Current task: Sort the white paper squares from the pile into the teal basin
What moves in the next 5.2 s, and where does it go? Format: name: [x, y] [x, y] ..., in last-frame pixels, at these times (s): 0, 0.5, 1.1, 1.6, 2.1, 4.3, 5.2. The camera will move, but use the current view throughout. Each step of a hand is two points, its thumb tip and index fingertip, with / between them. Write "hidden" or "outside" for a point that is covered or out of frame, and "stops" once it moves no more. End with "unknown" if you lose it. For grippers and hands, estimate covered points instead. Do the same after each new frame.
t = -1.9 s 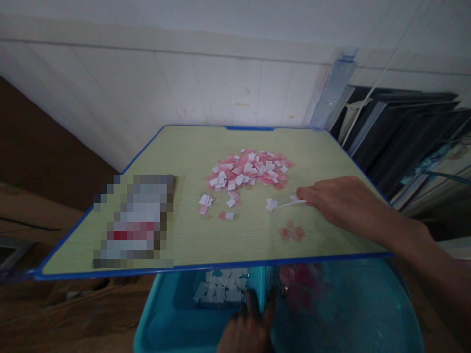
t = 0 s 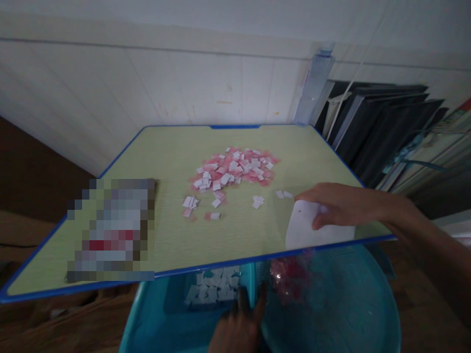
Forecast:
white plastic scraper card: [316, 227] [321, 202] [286, 206] [268, 212] [252, 239] [310, 205] [261, 239]
small cluster of white paper squares: [258, 202] [258, 202] [258, 202] hidden hidden [277, 216] [230, 251]
pair of white paper squares: [284, 194] [284, 194] [273, 208] [230, 241] [213, 264] hidden hidden
left hand: [243, 321]/[263, 288] [243, 319]/[262, 289] [244, 319]/[263, 289] [248, 318]/[266, 287] [254, 316]/[268, 287] unknown
right hand: [312, 223]/[304, 218] [335, 206]/[331, 212] [303, 207]/[288, 209] [264, 209]/[248, 198] [244, 234]/[234, 221] [299, 199]/[295, 193] [250, 229]/[247, 214]

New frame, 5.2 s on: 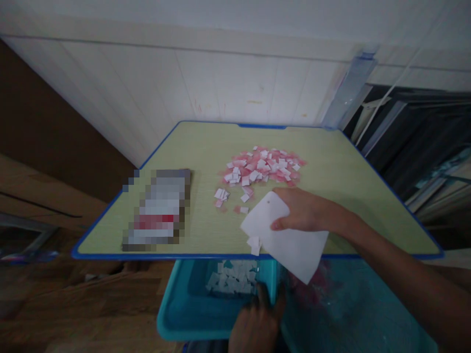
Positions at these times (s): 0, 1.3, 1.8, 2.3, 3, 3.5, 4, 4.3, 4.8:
white plastic scraper card: [286, 237] [260, 203] [265, 194] [295, 200] [280, 218] [300, 204] [288, 201] [299, 222] [278, 204]
white paper square: hidden hidden hidden [263, 200] [263, 200] [263, 200] [268, 205] [278, 225] [243, 238]
pink film square: hidden hidden hidden [269, 204] [269, 204] [284, 207] [288, 208] [288, 208] hidden
right hand: [276, 225]/[273, 211] [276, 193]/[268, 201] [282, 185]/[272, 193] [307, 191]/[298, 199] [293, 207]/[290, 217] [305, 193]/[303, 202] [300, 194]/[297, 201] [319, 208]/[311, 221] [287, 203]/[270, 195]

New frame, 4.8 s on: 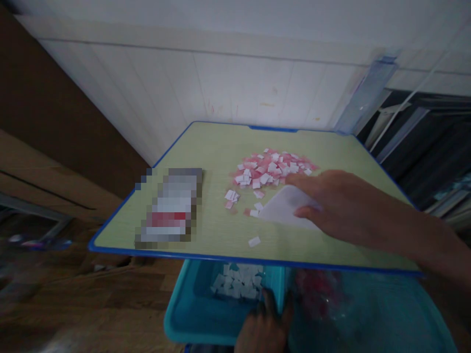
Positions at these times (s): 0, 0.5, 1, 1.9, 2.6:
white plastic scraper card: [290, 209] [299, 237] [272, 244] [265, 221] [288, 225]
white paper square: [254, 242] [250, 245] [227, 254] hidden hidden
right hand: [300, 209]/[282, 199] [292, 227]/[283, 218] [274, 240]/[266, 230] [275, 218]/[252, 200] [290, 227]/[285, 231]

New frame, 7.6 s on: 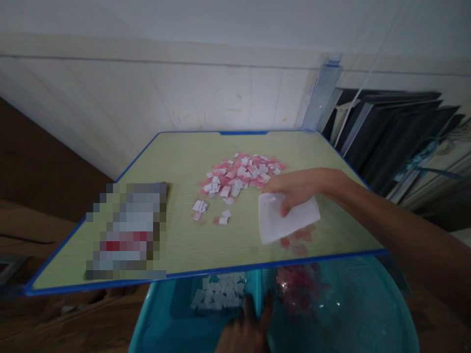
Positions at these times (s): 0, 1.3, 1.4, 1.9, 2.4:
white plastic scraper card: [287, 218] [259, 241] [236, 253] [312, 243] hidden
right hand: [286, 213]/[274, 215] [270, 227]/[265, 238] [244, 235]/[242, 241] [318, 231]/[309, 240] unknown

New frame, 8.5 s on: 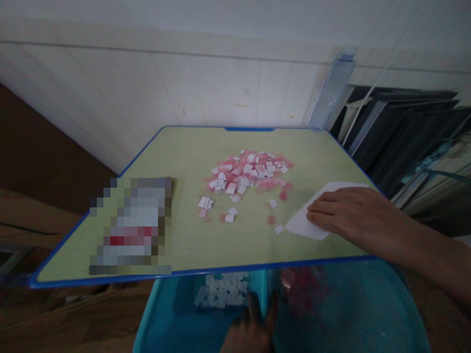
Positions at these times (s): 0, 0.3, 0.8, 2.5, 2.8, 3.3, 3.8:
white plastic scraper card: hidden [313, 219] [305, 213] hidden [292, 212] [245, 241] [287, 195]
white paper square: [279, 229] [268, 233] [266, 233] [266, 233] [256, 236] [218, 278] hidden
left hand: [254, 325]/[274, 295] [254, 325]/[274, 296] [260, 324]/[275, 294] [258, 328]/[275, 295] [259, 326]/[275, 294] [265, 322]/[276, 293] [256, 323]/[276, 294]

